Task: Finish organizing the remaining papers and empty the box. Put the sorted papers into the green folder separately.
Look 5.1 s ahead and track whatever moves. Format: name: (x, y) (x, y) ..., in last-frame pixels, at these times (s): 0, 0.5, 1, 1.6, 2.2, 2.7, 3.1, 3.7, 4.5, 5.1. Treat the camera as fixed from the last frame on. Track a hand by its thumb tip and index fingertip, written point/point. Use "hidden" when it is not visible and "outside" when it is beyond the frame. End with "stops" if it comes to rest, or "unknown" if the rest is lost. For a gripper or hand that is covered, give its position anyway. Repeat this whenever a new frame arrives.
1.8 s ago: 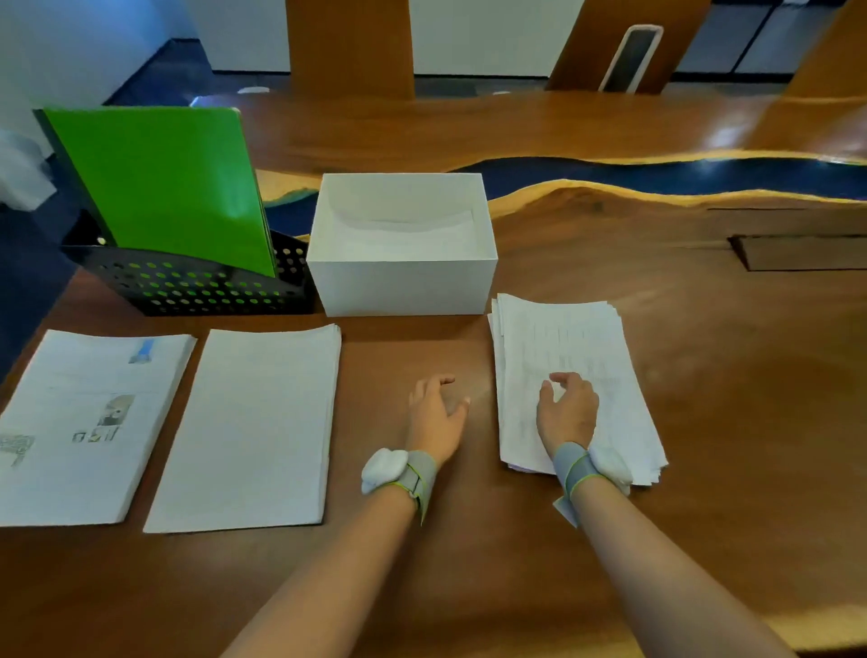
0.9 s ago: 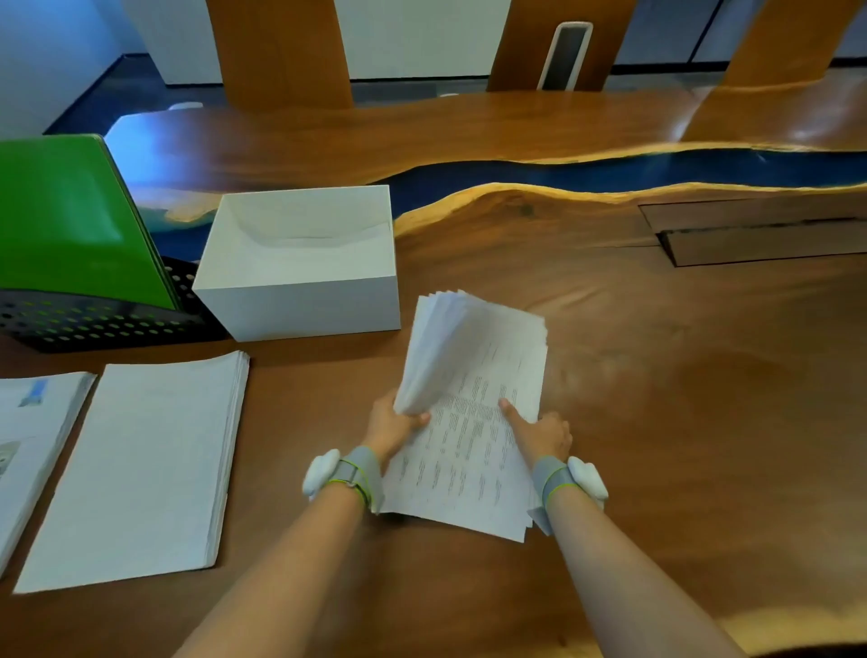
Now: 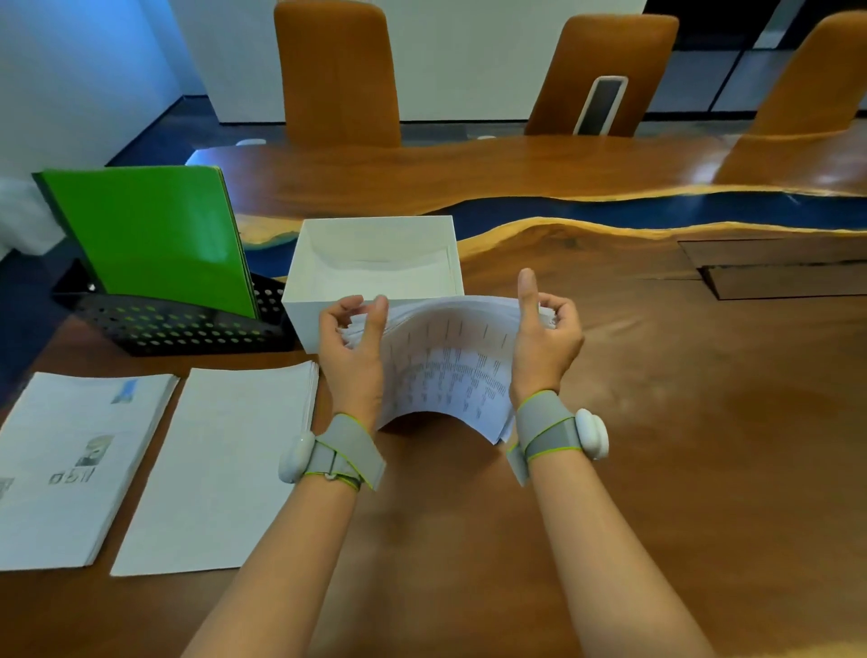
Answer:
stack of printed papers: (447, 360) (446, 356) (447, 350) (455, 359) (480, 372) (560, 399) (570, 415) (579, 411) stops
left hand: (382, 305)/(363, 300) (371, 294)/(371, 285) (398, 303)/(389, 296) (416, 343)/(403, 326) (442, 407)/(428, 400) (531, 424)/(515, 411) (541, 433)/(513, 419) (493, 408)/(464, 403) (202, 365)/(211, 371) (175, 170)/(150, 136)
right hand: (522, 275)/(529, 303) (539, 289)/(526, 312) (485, 299)/(501, 291) (486, 341)/(502, 329) (506, 396)/(514, 395) (609, 409)/(614, 403) (623, 412)/(628, 411) (568, 380)/(591, 370) (283, 335)/(304, 311) (276, 320)/(295, 283)

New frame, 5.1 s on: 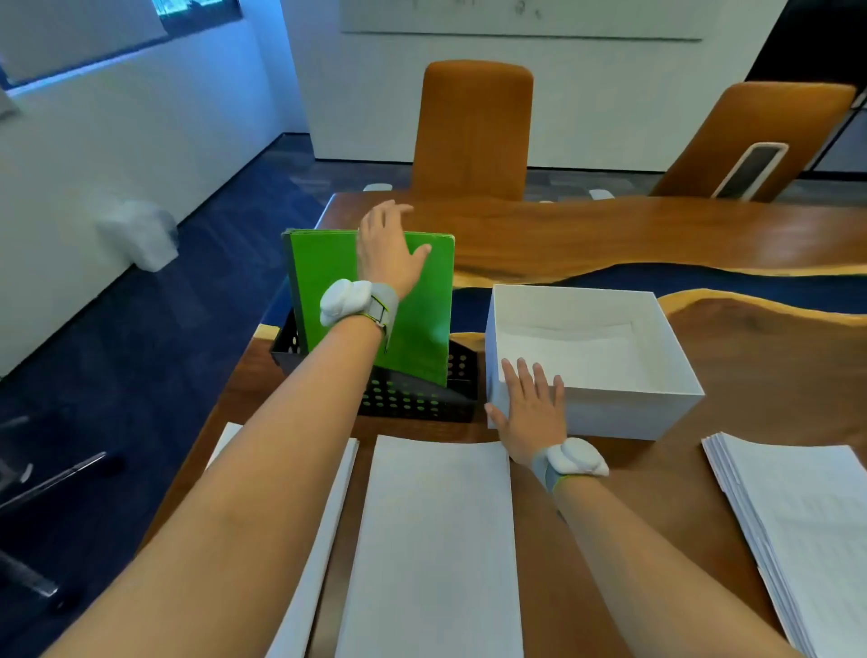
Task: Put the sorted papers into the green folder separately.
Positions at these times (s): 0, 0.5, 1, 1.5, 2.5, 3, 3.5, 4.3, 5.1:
green folder with gray spine: (386, 309) (381, 317) (372, 302) (465, 316) (684, 650) outside outside outside outside
left hand: (426, 240)/(406, 205) (432, 269)/(405, 245) (408, 250)/(396, 231) (571, 235)/(556, 194) (604, 603)/(549, 569) outside/(642, 603) (752, 650)/(703, 609) (677, 590)/(719, 615) (445, 647)/(411, 551)
right hand: (489, 399)/(506, 358) (487, 398)/(507, 358) (440, 339)/(475, 295) (542, 306)/(545, 287) (755, 602)/(761, 584) (764, 646)/(771, 645) (795, 613)/(748, 613) (677, 567)/(655, 533) outside/(542, 577)

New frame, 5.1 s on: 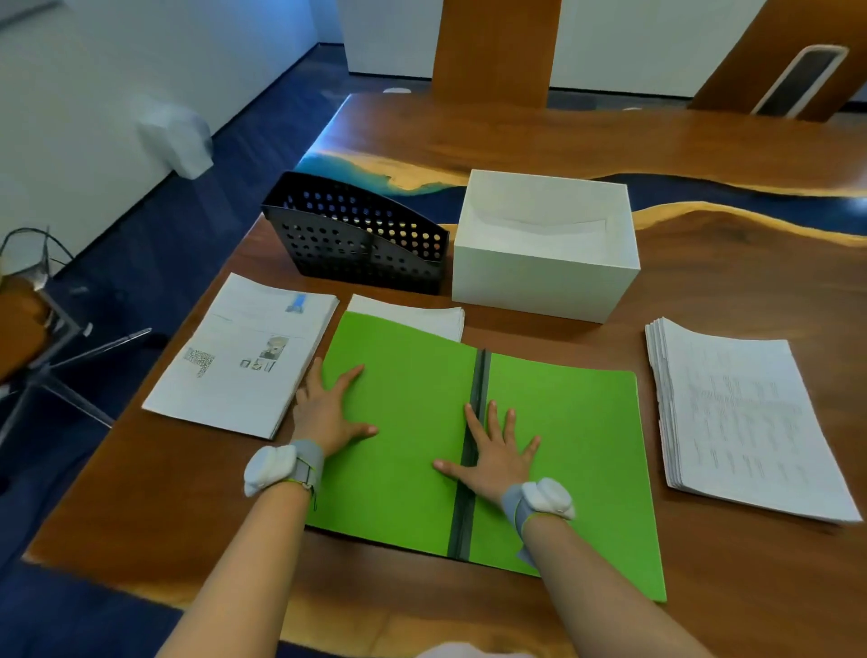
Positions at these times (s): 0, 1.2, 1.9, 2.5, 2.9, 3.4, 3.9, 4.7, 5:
stack of printed papers: (742, 415) (742, 415) (742, 415) (753, 410) (715, 384) (640, 328) (645, 343) (631, 331) (605, 362)
left hand: (376, 430)/(360, 365) (468, 389)/(466, 361) (686, 412)/(663, 393) (702, 420)/(687, 400) (661, 398)/(659, 377) (560, 354)/(574, 317) (584, 275)/(565, 272) (582, 304)/(569, 290) (562, 379)/(548, 361)
right hand: (433, 461)/(468, 403) (530, 417)/(553, 385) (720, 442)/(734, 421) (730, 444)/(735, 420) (732, 404)/(778, 400) (678, 343)/(690, 337) (746, 280)/(738, 301) (668, 323)/(687, 317) (629, 391)/(636, 386)

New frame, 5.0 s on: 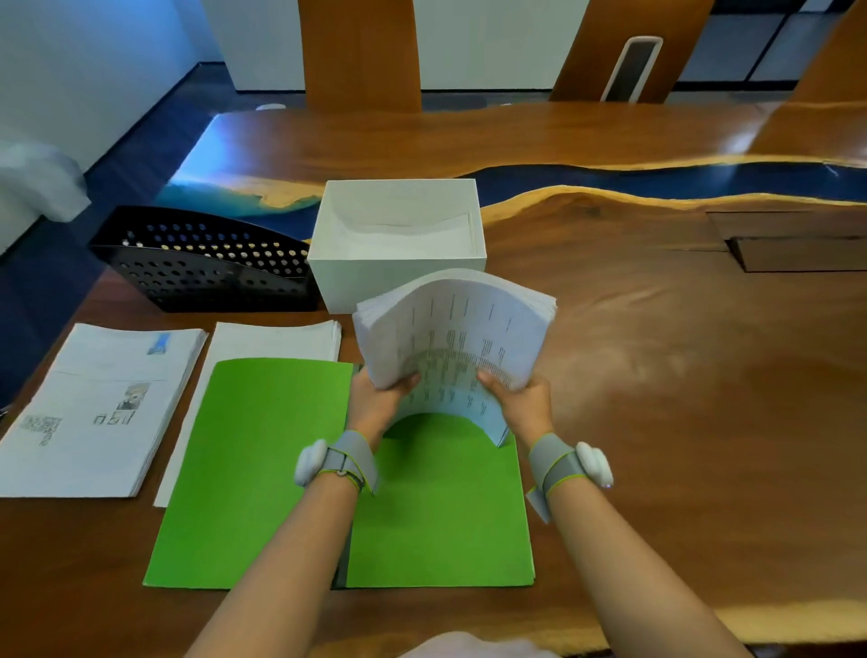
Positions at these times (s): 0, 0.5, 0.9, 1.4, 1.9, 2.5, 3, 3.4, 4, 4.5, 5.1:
stack of printed papers: (451, 353) (434, 406) (434, 466) (436, 462) (434, 461) (435, 460) (443, 460) stops
green folder with gray spine: (352, 468) (352, 468) (352, 468) (352, 468) (352, 468) (352, 468) (352, 468) (352, 468) (334, 464) (326, 479) (409, 491)
left hand: (416, 375)/(402, 360) (383, 396)/(372, 389) (367, 455)/(356, 434) (368, 454)/(356, 436) (371, 455)/(367, 420) (377, 471)/(369, 423) (343, 441)/(333, 400) (256, 431)/(202, 419) (229, 409)/(170, 397) (224, 377)/(187, 355) (367, 379)/(375, 370)
right hand: (477, 375)/(487, 369) (477, 401)/(480, 393) (477, 455)/(479, 445) (477, 452)/(480, 442) (476, 454)/(482, 443) (470, 447)/(500, 432) (396, 439)/(410, 403) (351, 480)/(366, 406) (351, 479)/(366, 408) (370, 419)/(380, 386) (440, 359)/(429, 335)

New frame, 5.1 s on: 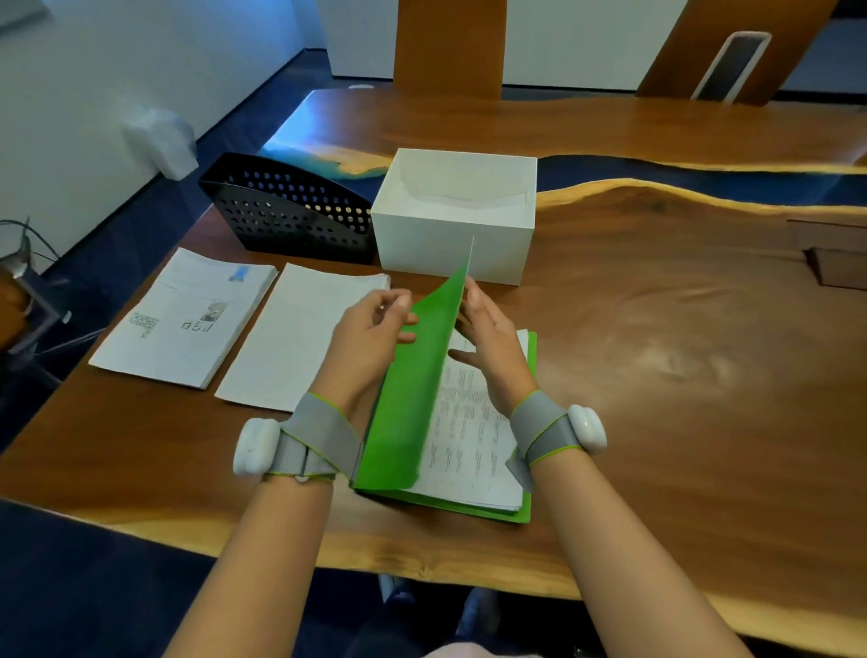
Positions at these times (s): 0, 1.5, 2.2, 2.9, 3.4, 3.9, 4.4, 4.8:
green folder with gray spine: (423, 400) (459, 411) (456, 410) (447, 405) (444, 397) (444, 299) stops
left hand: (401, 294)/(409, 292) (413, 388)/(381, 360) (407, 386)/(383, 370) (398, 379)/(374, 368) (401, 380)/(388, 361) (390, 317)/(383, 299) (398, 274)/(389, 250) (405, 316)/(395, 291)
right hand: (467, 291)/(462, 276) (525, 408)/(520, 425) (521, 408)/(520, 413) (510, 404)/(519, 405) (488, 391)/(509, 393) (485, 312)/(505, 295) (487, 287)/(505, 269) (479, 318)/(510, 313)

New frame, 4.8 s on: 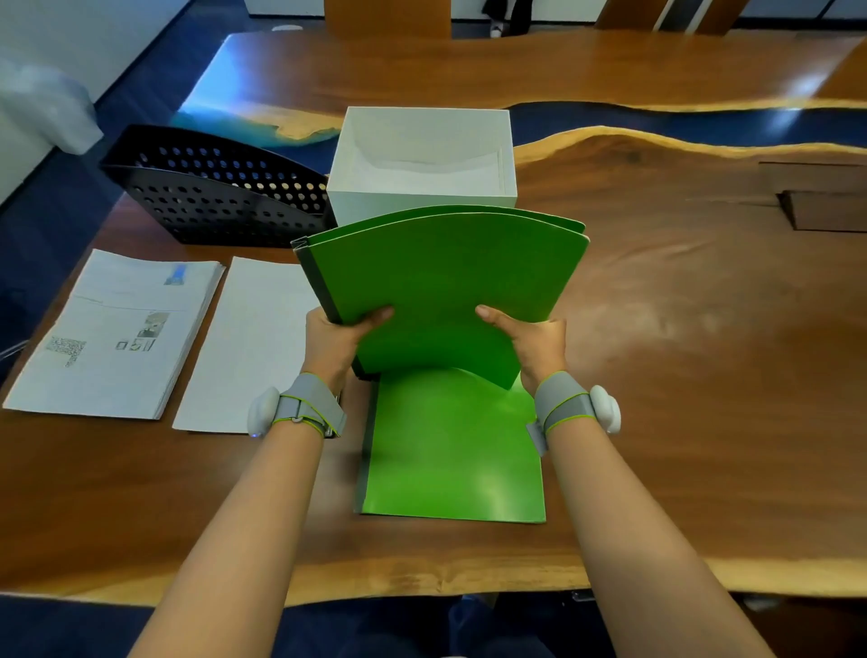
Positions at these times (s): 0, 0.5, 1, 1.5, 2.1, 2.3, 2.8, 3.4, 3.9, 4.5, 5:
green folder with gray spine: (439, 292) (447, 281) (522, 311) (620, 361) (667, 347) (676, 345) stops
green folder with gray spine: (454, 441) (454, 441) (454, 441) (454, 441) (454, 441) (454, 441) (454, 441) (454, 441) (457, 408) stops
left hand: (389, 317)/(374, 289) (392, 339)/(381, 316) (472, 357)/(454, 339) (571, 382)/(536, 346) (595, 359)/(569, 327) (604, 354)/(576, 324) (536, 367)/(515, 341) (534, 399)/(482, 363) (540, 389)/(487, 360) (528, 386)/(512, 363) (477, 349)/(484, 328)
right hand: (476, 313)/(511, 305) (472, 333)/(498, 328) (567, 321)/(572, 343) (679, 364)/(693, 373) (651, 371)/(671, 344) (658, 368)/(678, 341) (615, 355)/(625, 333) (547, 379)/(534, 381) (534, 366)/(537, 367) (534, 366)/(538, 369) (493, 326)/(489, 313)

